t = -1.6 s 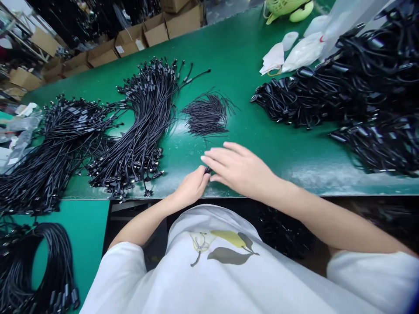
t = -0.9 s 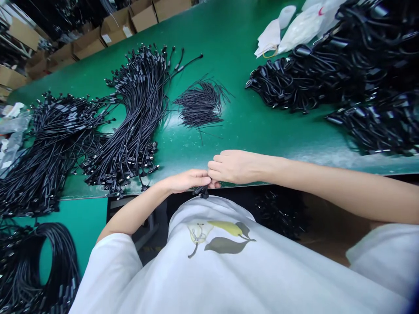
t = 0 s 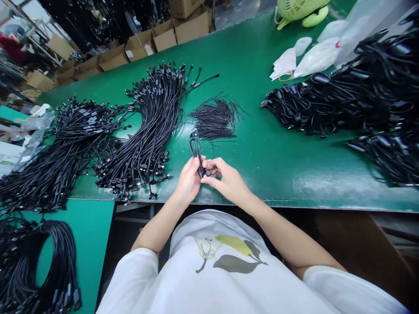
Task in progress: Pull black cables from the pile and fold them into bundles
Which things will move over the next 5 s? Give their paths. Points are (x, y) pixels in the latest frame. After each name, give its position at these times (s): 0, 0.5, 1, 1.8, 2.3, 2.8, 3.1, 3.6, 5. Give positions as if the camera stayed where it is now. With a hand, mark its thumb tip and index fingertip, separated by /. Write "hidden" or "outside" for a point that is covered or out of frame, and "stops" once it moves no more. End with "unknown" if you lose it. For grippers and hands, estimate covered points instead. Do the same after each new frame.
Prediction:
black cable: (198, 157) (194, 162) (208, 173) (226, 214) (297, 251) (234, 143) (222, 181) (198, 152) (213, 167)
left hand: (199, 156)/(203, 158) (194, 156)/(202, 163) (212, 176)/(215, 180) (195, 216)/(208, 213) unknown
right hand: (201, 178)/(205, 170) (214, 168)/(214, 175) (207, 167)/(205, 157) (258, 148)/(247, 150) (220, 191)/(217, 189) (279, 181)/(277, 183) (235, 180)/(242, 178) (257, 156)/(249, 149) (222, 156)/(218, 168)

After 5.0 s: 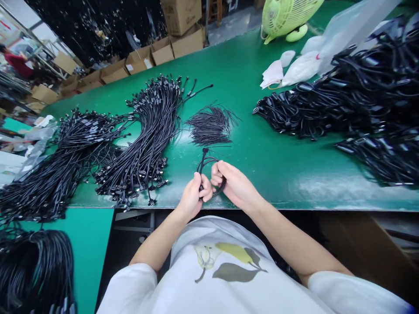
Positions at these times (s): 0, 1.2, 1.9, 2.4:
black cable: (208, 171) (210, 183) (212, 193) (210, 199)
left hand: (198, 169)/(207, 188) (215, 183)/(214, 194) (215, 194)/(210, 200) (208, 202)/(207, 207)
right hand: (216, 160)/(214, 172) (216, 179)/(208, 175) (216, 199)/(218, 198) (211, 204)/(215, 201)

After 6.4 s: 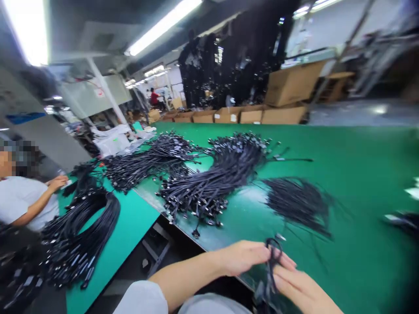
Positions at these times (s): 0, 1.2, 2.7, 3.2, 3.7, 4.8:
black cable: (271, 272) (295, 285) outside hidden hidden hidden
left hand: (268, 251)/(292, 268) (299, 298)/(295, 299) (256, 255)/(254, 245) (212, 203)/(214, 195) (227, 183)/(227, 186) (154, 189)/(159, 196)
right hand: (263, 270)/(260, 284) (308, 282)/(305, 285) outside unknown

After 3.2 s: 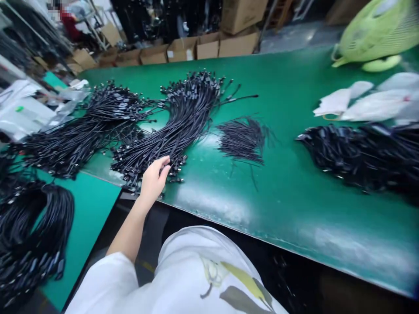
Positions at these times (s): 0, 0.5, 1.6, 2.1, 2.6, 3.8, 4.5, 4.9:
black cable: hidden hidden (175, 103) (221, 173) (208, 134) (220, 173) (225, 170) (228, 175)
left hand: (168, 165)/(170, 155) (181, 138)/(183, 141) (69, 179)/(89, 182) (195, 177)/(204, 188) (174, 150)/(183, 146) (215, 172)/(221, 172) (215, 162)/(223, 171) (222, 172)/(226, 182)

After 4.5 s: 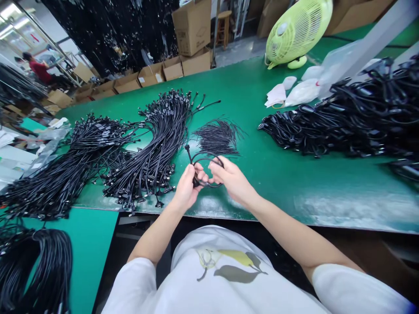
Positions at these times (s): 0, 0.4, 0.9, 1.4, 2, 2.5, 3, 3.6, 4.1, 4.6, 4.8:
black cable: (204, 168) (207, 172) (221, 194) (223, 203) (218, 205) (222, 206) (212, 213) (218, 212) (217, 207) (209, 181) (217, 181)
left hand: (193, 164)/(203, 170) (200, 171)/(208, 179) (229, 209)/(222, 212) (220, 195)/(223, 210) (220, 201)/(216, 211) (220, 207)/(217, 213) (226, 206)/(224, 213) (226, 205)/(225, 215) (222, 203)/(220, 213) (211, 183)/(211, 190) (217, 184)/(219, 185)
right hand: (209, 163)/(212, 166) (209, 159)/(211, 165) (235, 159)/(215, 176) (233, 175)/(220, 176) (221, 207)/(223, 203) (224, 209)/(228, 210) (227, 206)/(229, 208) (225, 209)/(229, 208) (222, 204)/(224, 205) (243, 171)/(244, 173) (235, 180)/(233, 179)

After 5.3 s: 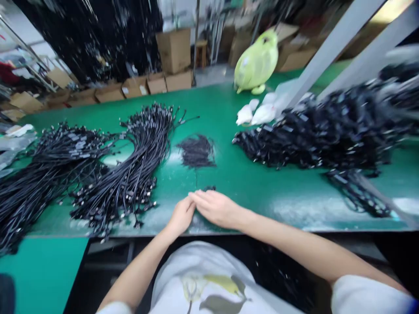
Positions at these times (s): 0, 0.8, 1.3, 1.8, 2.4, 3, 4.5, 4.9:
black cable: (202, 194) (192, 186) (189, 194) (192, 205) (193, 194) (201, 203) hidden hidden
left hand: (199, 203)/(202, 196) (191, 181)/(199, 184) unknown
right hand: (199, 209)/(198, 208) (194, 189)/(195, 196) (194, 207)/(202, 210) (198, 212)/(201, 217) (209, 206)/(204, 202) (206, 207)/(206, 204) unknown

